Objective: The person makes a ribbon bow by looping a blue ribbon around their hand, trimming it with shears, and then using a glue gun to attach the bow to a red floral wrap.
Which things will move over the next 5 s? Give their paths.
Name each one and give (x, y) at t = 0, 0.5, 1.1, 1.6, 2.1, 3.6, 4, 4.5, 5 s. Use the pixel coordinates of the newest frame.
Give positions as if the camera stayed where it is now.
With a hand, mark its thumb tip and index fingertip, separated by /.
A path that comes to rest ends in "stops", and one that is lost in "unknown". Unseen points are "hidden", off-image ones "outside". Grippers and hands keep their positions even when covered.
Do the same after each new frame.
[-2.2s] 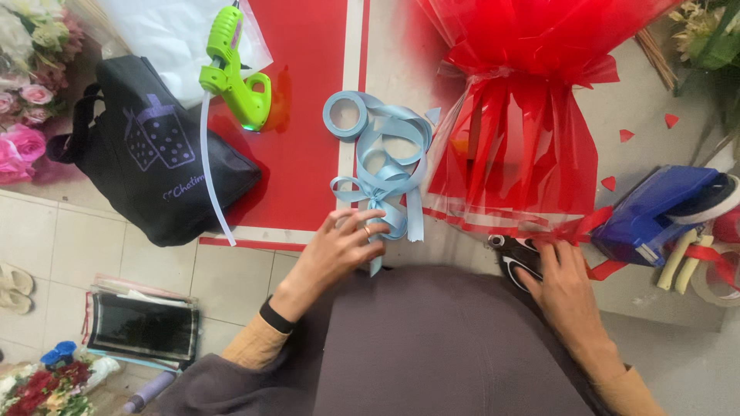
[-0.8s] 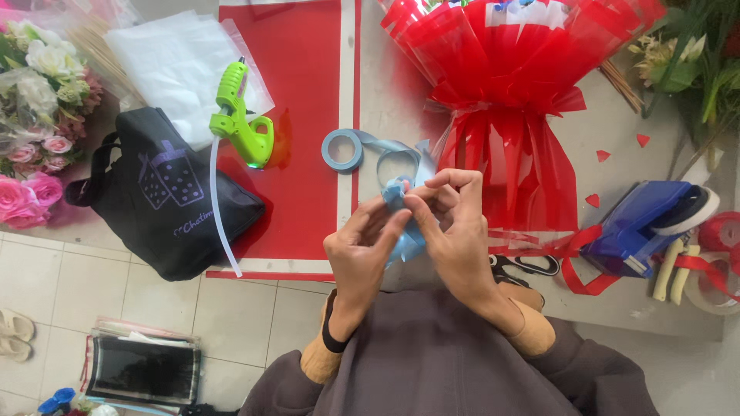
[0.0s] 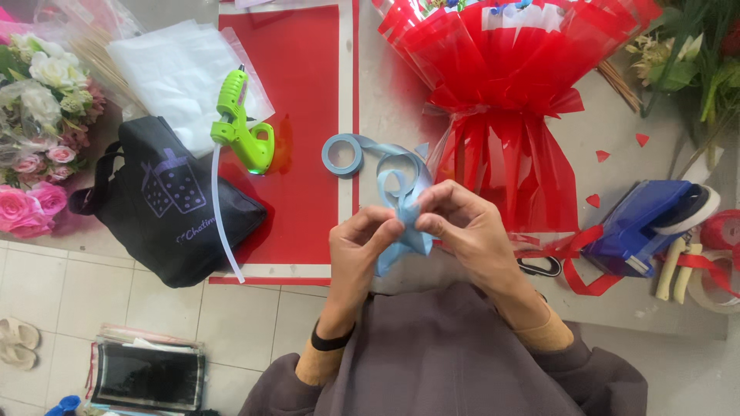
light blue ribbon bow: (405, 224) (406, 241) (414, 225) (379, 219) (389, 218) (372, 241) (384, 241) stops
black and white shears: (534, 266) (534, 266) (534, 266) (516, 276) (528, 287) (582, 234) (623, 151) (580, 142) (588, 149)
left hand: (402, 218)/(400, 216) (420, 246)/(412, 226) (440, 249)/(432, 240) (367, 227)/(360, 226) (371, 210)/(367, 206) (330, 217)/(330, 219) (316, 181)/(321, 171) (388, 197)/(383, 189) (395, 182)/(383, 178)
right hand: (409, 219)/(409, 211) (406, 246)/(416, 220) (443, 238)/(449, 234) (520, 294)/(537, 263) (509, 354)/(531, 286) (563, 252)/(557, 236) (621, 165)/(654, 188) (577, 153)/(614, 148) (593, 127)/(598, 118)

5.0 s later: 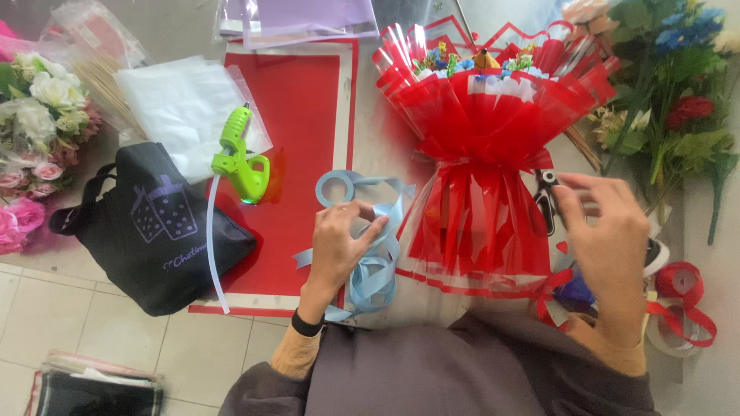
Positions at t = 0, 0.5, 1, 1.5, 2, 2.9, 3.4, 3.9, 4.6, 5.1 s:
light blue ribbon roll with loose tail: (336, 190) (338, 196) (340, 194) (339, 197) (347, 200) (351, 205) stops
left hand: (387, 223)/(376, 218) (358, 219)/(363, 224) (387, 234)/(373, 234) (379, 282)/(364, 226) (377, 336)/(368, 275) (403, 226)/(396, 221) (430, 186)/(445, 168) (433, 178)/(444, 165) (425, 181)/(451, 160) (428, 180)/(453, 162)
right hand: (561, 188)/(565, 180) (403, 238)/(398, 211) (422, 234)/(419, 216) (428, 215)/(415, 211) (493, 324)/(481, 329) (486, 185)/(481, 189) (468, 161)/(471, 160) (475, 160)/(477, 163) (473, 160)/(478, 164) (481, 174)/(470, 157)

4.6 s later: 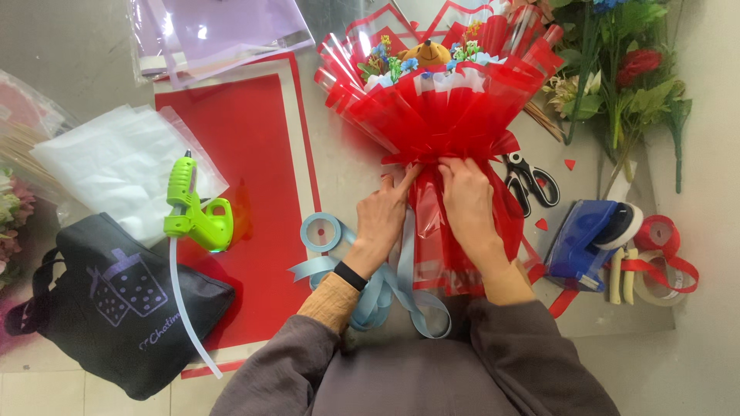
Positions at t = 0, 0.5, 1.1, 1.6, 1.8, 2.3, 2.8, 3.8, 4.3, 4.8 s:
light blue ribbon roll with loose tail: (320, 232) (321, 232) (318, 240) (308, 263) (291, 270) (284, 268) (308, 260) (302, 247) stops
green hot glue gun: (195, 208) (195, 208) (195, 208) (195, 208) (195, 208) (191, 209) (244, 197) (504, 193) (492, 185) (484, 179)
left hand: (395, 192)/(416, 166) (397, 190)/(419, 166) (397, 202)/(412, 171) (325, 279)/(294, 257) (266, 363)/(273, 272) (235, 377)/(252, 369) (320, 347)/(324, 351) (292, 303)/(299, 297) (289, 299)/(294, 289) (288, 296)/(294, 288)
right hand: (438, 165)/(444, 166) (448, 178)/(434, 162) (462, 189)/(456, 175) (341, 283)/(332, 259) (296, 314)/(305, 327) (198, 264)/(199, 208) (211, 201)/(211, 210) (494, 208)/(512, 197) (486, 194)/(503, 189) (481, 190)/(496, 180)

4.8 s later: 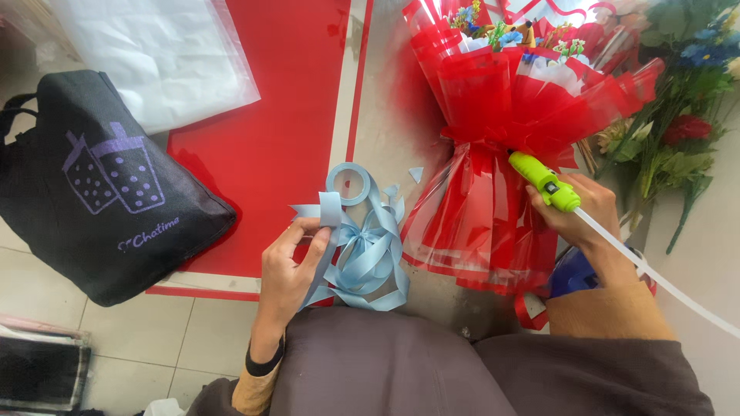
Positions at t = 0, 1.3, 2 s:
light blue ribbon roll with loose tail: (348, 184) (357, 186) (389, 197)
green hot glue gun: (546, 183) (280, 73) (335, 101)
left hand: (325, 235)/(328, 230) (364, 327)/(360, 332) (483, 238)/(478, 230)
right hand: (530, 192)/(546, 187) (251, 88)/(283, 89) (514, 236)/(489, 201)

